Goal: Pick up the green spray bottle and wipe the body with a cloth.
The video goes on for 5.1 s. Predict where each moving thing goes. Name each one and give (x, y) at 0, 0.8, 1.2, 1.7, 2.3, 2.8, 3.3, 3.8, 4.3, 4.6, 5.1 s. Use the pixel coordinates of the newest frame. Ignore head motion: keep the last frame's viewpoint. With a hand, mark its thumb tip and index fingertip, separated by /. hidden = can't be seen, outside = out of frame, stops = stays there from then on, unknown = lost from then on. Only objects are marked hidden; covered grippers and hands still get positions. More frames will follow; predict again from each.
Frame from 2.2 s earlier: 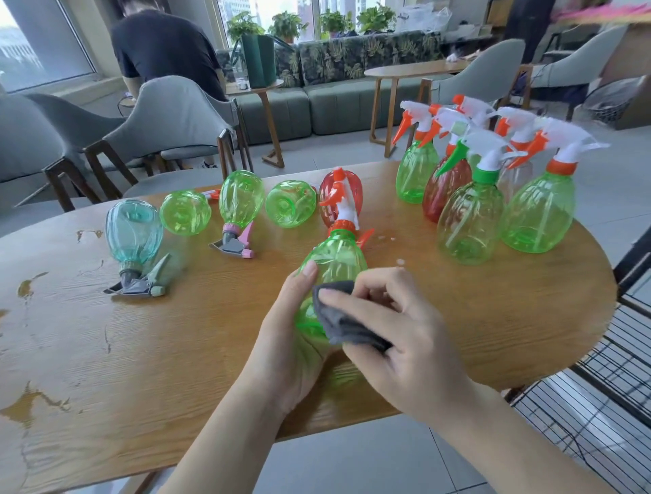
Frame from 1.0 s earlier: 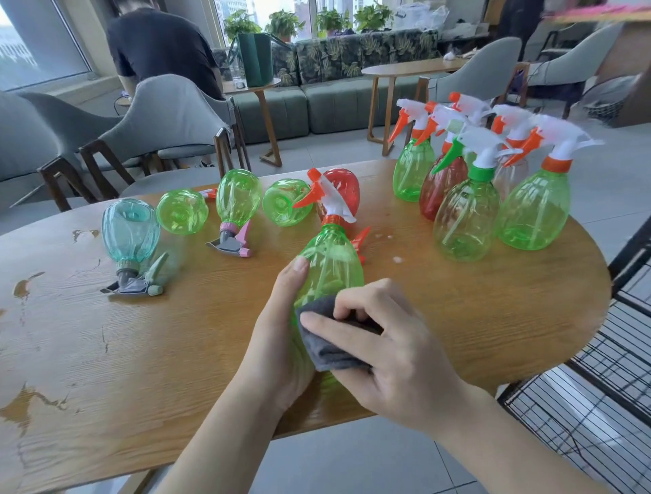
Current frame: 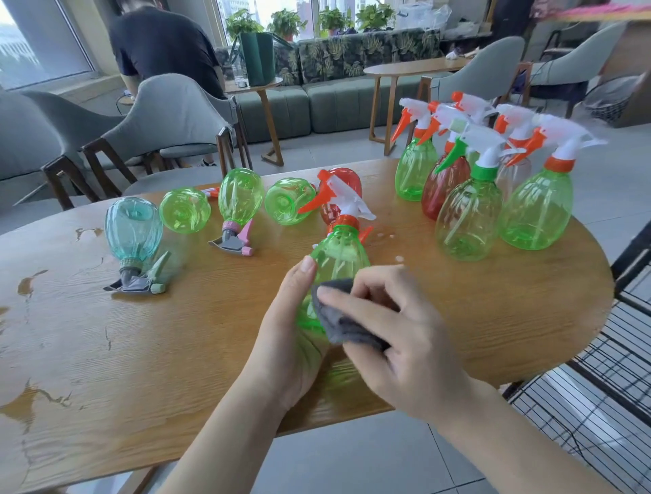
green spray bottle with orange trigger: (336, 265) (352, 281) (330, 266) (338, 278) (346, 283) (341, 268) (347, 282) (339, 270) (345, 283) (342, 285) (333, 281)
dark gray cloth: (344, 320) (394, 271) (352, 303) (383, 279) (383, 276) (346, 314) (384, 275) (326, 342) (385, 278) (378, 282) (367, 288)
left hand: (320, 260)/(351, 285) (336, 266)/(359, 259) (320, 262)/(354, 275) (320, 270)/(353, 261) (336, 269)/(359, 265) (322, 264)/(365, 281) (346, 274)/(352, 260) (314, 262)/(366, 290) (328, 266)/(357, 262) (331, 267)/(361, 270) (318, 268)/(352, 262)
right hand: (349, 303)/(331, 276) (382, 272)/(364, 248) (357, 298)/(346, 272) (376, 274)/(365, 249) (377, 274)/(368, 252) (344, 302)/(337, 278) (380, 267)/(370, 247) (319, 325)/(319, 304) (383, 271)/(372, 249) (371, 280)/(362, 259) (366, 279)/(357, 255)

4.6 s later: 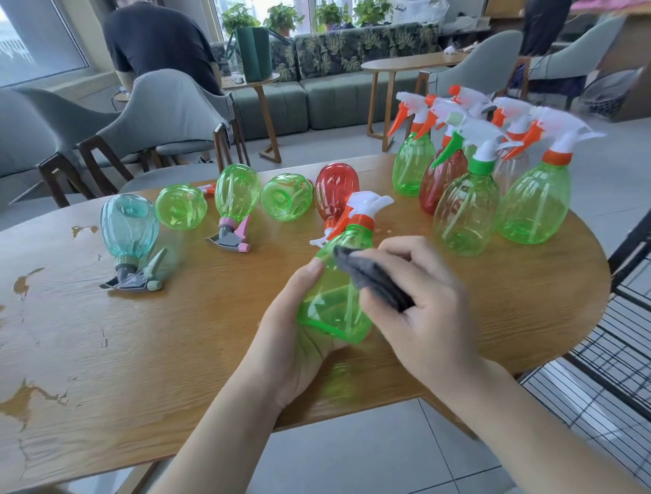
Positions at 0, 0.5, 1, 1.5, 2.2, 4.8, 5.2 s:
green spray bottle with orange trigger: (339, 280) (329, 276) (347, 279) (328, 265) (345, 281) stops
dark gray cloth: (374, 277) (364, 282) (391, 261) (324, 341) (388, 266) hidden hidden
left hand: (327, 262)/(358, 265) (314, 263)/(349, 257) (348, 270)/(356, 257) (307, 257)/(357, 285) (345, 274)/(356, 256) (320, 262)/(348, 271) (331, 280)/(358, 275)
right hand: (367, 275)/(358, 254) (362, 274)/(353, 250) (384, 256)/(373, 239) (316, 324)/(316, 300) (381, 260)/(370, 240) unknown

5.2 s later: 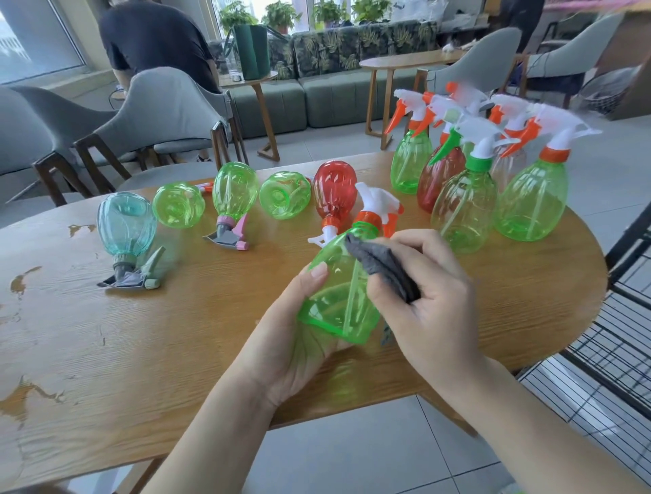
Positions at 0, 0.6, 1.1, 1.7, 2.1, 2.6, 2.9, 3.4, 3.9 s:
green spray bottle with orange trigger: (345, 279) (333, 276) (344, 278) (326, 275) (338, 274) (320, 262) (334, 278) (333, 277) (319, 263)
dark gray cloth: hidden (383, 258) (393, 257) (364, 270) (384, 264) (323, 333) (383, 249) (376, 263) (325, 328)
left hand: (328, 277)/(356, 272) (306, 263)/(345, 257) (331, 269)/(358, 258) (310, 263)/(347, 259) (345, 272)/(347, 255) (291, 248)/(348, 277) (318, 258)/(349, 251) (317, 266)/(352, 257) (292, 259)/(340, 272)

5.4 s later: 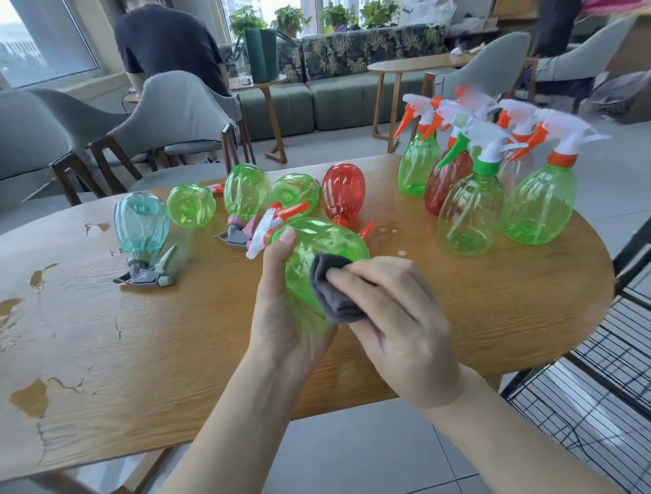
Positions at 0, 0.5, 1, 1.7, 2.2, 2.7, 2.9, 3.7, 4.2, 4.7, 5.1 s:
green spray bottle with orange trigger: hidden hidden (324, 263) (358, 290) (362, 292) (356, 292) (356, 291) (330, 284) (344, 291) (328, 284) (349, 291)
dark gray cloth: hidden hidden (404, 269) (417, 221) (417, 237) (419, 253) (421, 247) (404, 271) (395, 269) (388, 291) (414, 252)

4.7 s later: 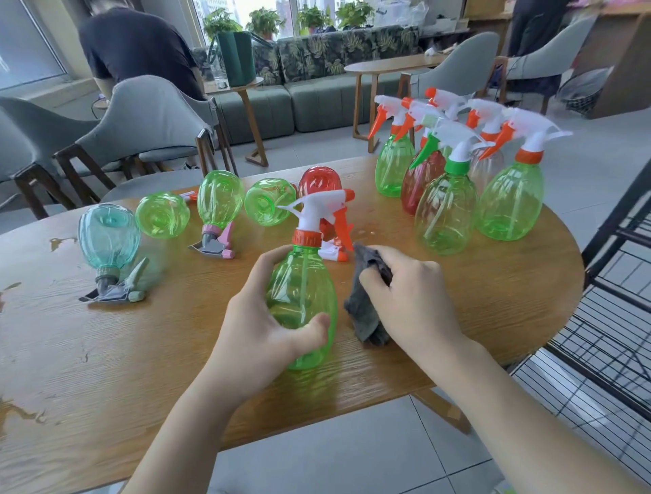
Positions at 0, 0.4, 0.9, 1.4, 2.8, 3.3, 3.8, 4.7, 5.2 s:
green spray bottle with orange trigger: (302, 292) (323, 299) (325, 299) (323, 297) (354, 286) (339, 282) (343, 296) (347, 286) (351, 290)
dark gray cloth: (366, 295) (389, 255) (368, 235) (370, 304) (385, 233) (363, 250) (347, 248) (389, 180) (353, 214)
left hand: (330, 326)/(308, 254) (344, 354)/(333, 254) (347, 344)/(331, 251) (354, 345)/(330, 251) (401, 331)/(330, 242) (359, 314)/(316, 244) (350, 306)/(327, 250) (367, 329)/(327, 254) (377, 320)/(333, 251)
right hand: (374, 263)/(362, 252) (398, 224)/(383, 202) (371, 237)/(358, 204) (360, 256)/(356, 275) (382, 233)/(368, 255) (363, 251)/(366, 230) (350, 250)/(349, 234) (393, 174)/(390, 153) (353, 223)/(352, 194)

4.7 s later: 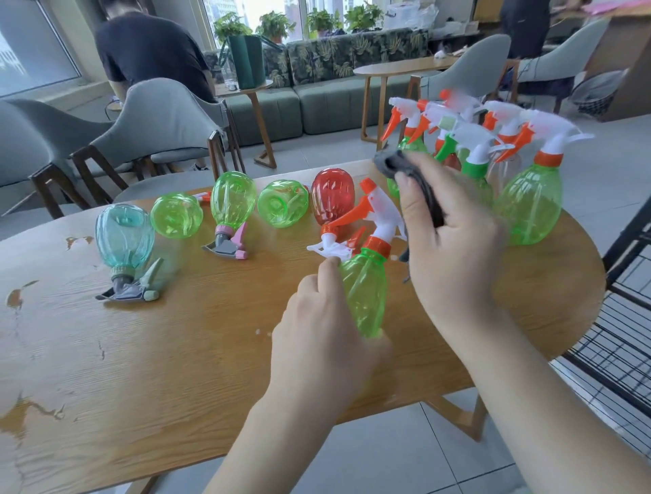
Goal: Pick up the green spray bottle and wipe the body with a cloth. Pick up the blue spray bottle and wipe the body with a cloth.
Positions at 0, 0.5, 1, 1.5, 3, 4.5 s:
green spray bottle with orange trigger: (364, 288) (367, 291) (364, 287) (366, 287) (611, 235) hidden
dark gray cloth: (410, 181) (371, 216) (399, 208) (406, 219) (628, 302) (226, 318)
left hand: (384, 332)/(344, 256) (394, 323)/(350, 253) (387, 334)/(346, 254) (386, 332)/(346, 255) (591, 271)/(529, 214) (173, 281)/(143, 260)
right hand: (415, 176)/(412, 154) (371, 225)/(370, 195) (408, 206)/(405, 188) (403, 222)/(395, 203) outside/(646, 277) (200, 271)/(219, 288)

